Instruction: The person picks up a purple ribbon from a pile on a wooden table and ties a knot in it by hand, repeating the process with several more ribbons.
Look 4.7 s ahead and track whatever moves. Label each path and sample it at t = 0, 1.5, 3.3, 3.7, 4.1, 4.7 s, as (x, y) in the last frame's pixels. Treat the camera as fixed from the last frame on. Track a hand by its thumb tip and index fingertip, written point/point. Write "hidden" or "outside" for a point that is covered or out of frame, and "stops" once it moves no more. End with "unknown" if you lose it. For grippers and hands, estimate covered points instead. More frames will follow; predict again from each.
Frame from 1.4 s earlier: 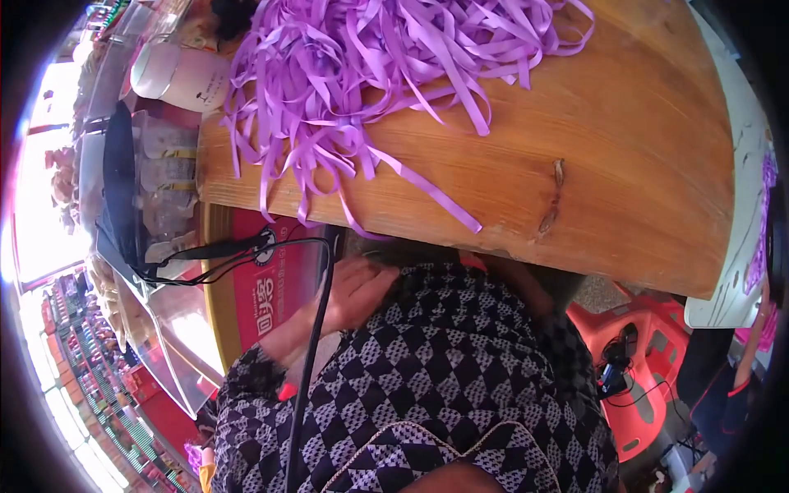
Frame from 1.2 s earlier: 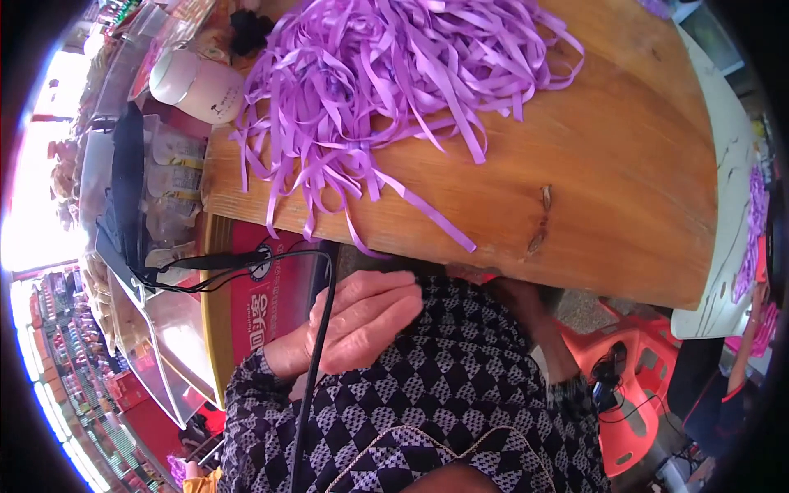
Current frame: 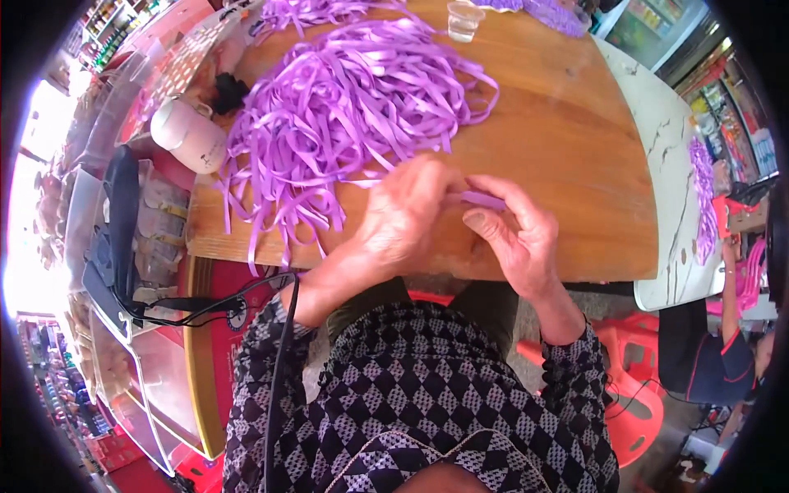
purple satin ribbon: (459, 196) (427, 38) (501, 151) (491, 156) (487, 186) (487, 215)
left hand: (447, 207)/(447, 189) outside (495, 132)/(503, 114) (484, 150)/(489, 165) (500, 207)/(510, 183) (495, 233)/(498, 221)
right hand: (473, 213)/(474, 189) (448, 54)/(442, 59) (531, 179)/(527, 177) (548, 176)/(545, 177) (513, 217)/(525, 207) (505, 214)/(512, 205)

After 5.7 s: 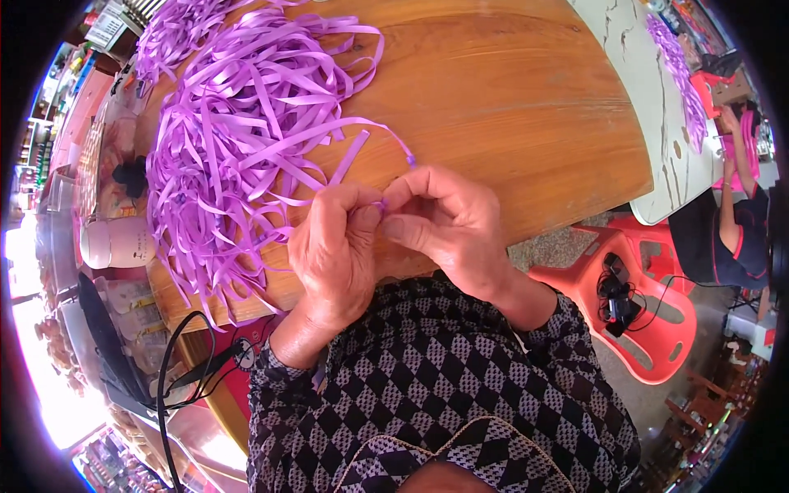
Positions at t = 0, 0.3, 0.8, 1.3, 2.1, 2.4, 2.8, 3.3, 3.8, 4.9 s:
purple satin ribbon: (387, 201) (395, 210) (412, 192) (425, 200) (409, 216) (402, 217) (410, 205) (418, 203) (419, 199) (421, 215)
left hand: (375, 202)/(366, 195) (389, 213)/(389, 223) (389, 189)/(402, 207) (404, 211)/(414, 182) (327, 224)/(342, 187) (405, 232)/(403, 182) (406, 217)/(409, 207) (410, 214)/(413, 204) (413, 210)/(414, 203) (413, 223)/(414, 218)
right hand: (387, 220)/(384, 209) (401, 217)/(400, 208) (416, 207)/(424, 197) (434, 198)/(436, 191) (437, 213)/(439, 209) (425, 207)/(424, 206) (442, 200)/(436, 194) (442, 202)/(439, 196) (440, 214)/(433, 188) (431, 231)/(438, 211)

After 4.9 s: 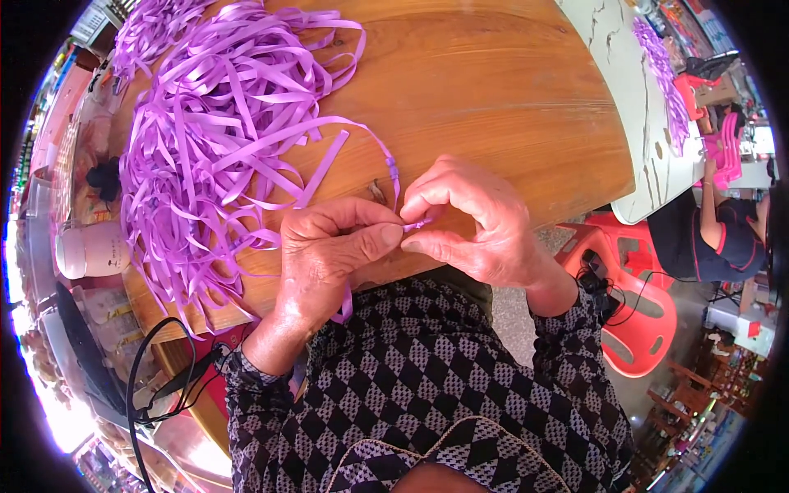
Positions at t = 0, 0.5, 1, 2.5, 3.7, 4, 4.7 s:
purple satin ribbon: (402, 219) (389, 222) (335, 259) (322, 188) (314, 186) (356, 212) (360, 229)
left hand: (393, 227)/(395, 221) (394, 260)/(387, 255) (288, 208)/(284, 201) (354, 209)/(363, 218) (318, 214)/(332, 192) (366, 240)/(367, 198) (367, 224)/(351, 204)
right hand: (413, 236)/(421, 215) (428, 268)/(436, 257) (361, 122)/(374, 114) (350, 196)/(308, 165) (397, 188)/(406, 180) (403, 226)/(397, 217) (372, 201)/(366, 198)

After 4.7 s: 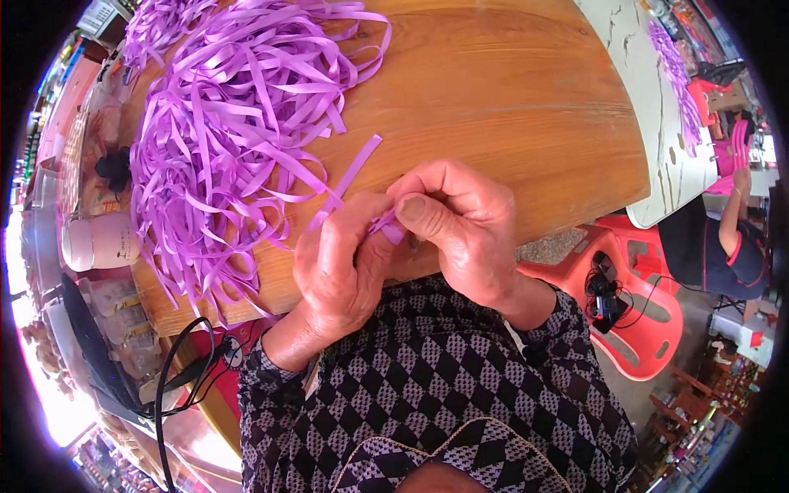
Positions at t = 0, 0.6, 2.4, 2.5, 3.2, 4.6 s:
purple satin ribbon: (388, 227) (385, 217) (405, 195) (408, 194) (415, 198) (420, 210)
left hand: (395, 222)/(380, 201) (387, 219)/(387, 222) (406, 205)/(405, 175) (408, 207)/(408, 180) (397, 192)/(399, 192) (410, 206)/(410, 210)
right hand: (402, 199)/(395, 195) (401, 217)/(405, 186) (430, 211)/(436, 208) (433, 207)/(439, 206) (422, 213)/(426, 183) (429, 221)/(436, 197)

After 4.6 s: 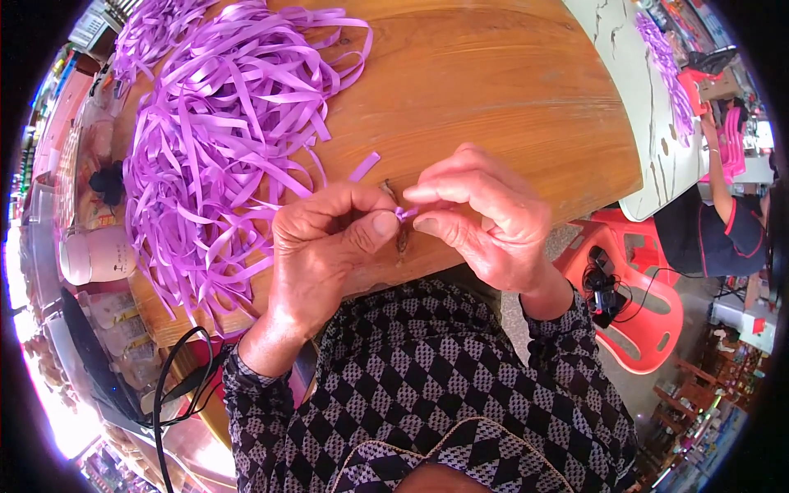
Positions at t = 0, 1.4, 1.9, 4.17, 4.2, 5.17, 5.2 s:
purple satin ribbon: (403, 214) (406, 224) (409, 229) (414, 232) stops
left hand: (393, 211)/(394, 215) (399, 230)/(396, 225) (395, 228)/(393, 230) (407, 227)/(409, 229) (405, 226)/(409, 229) (402, 222)/(405, 235) (402, 222)/(405, 236)
right hand: (413, 225)/(418, 201) (405, 242)/(396, 206) (402, 244)/(409, 223) (429, 229)/(430, 222) (430, 229)/(428, 223) (439, 220)/(432, 216) (439, 220)/(433, 216)

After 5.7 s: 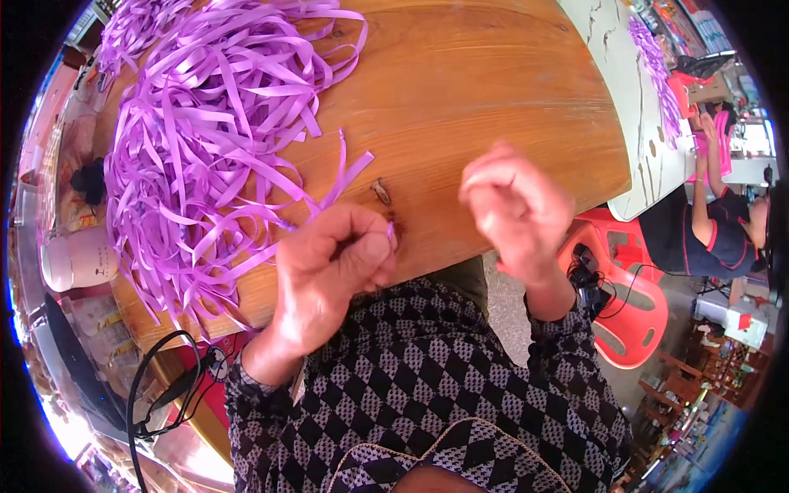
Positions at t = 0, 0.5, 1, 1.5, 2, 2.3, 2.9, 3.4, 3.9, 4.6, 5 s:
purple satin ribbon: (391, 233) (404, 235) (405, 236) (410, 234) (419, 258) (397, 225) (380, 224) (396, 249) (381, 149) (367, 158) (408, 177)
left hand: (385, 232)/(387, 238) (393, 235)/(396, 238) (394, 234)/(394, 242) (400, 247)/(401, 244) (410, 260)/(409, 261) (356, 264)/(345, 251) (370, 232)/(370, 223) (385, 242)/(377, 260) (135, 224)/(141, 253) (76, 215)/(78, 186) (332, 194)/(338, 180)
right hand: (473, 198)/(466, 193) (417, 228)/(413, 221) (424, 228)/(419, 225) (433, 219)/(428, 214) (431, 262)/(439, 255) (556, 143)/(551, 139) (384, 253)/(378, 194) (415, 238)/(419, 218) (627, 135)/(625, 132) (630, 143)/(623, 128) (491, 177)/(471, 135)

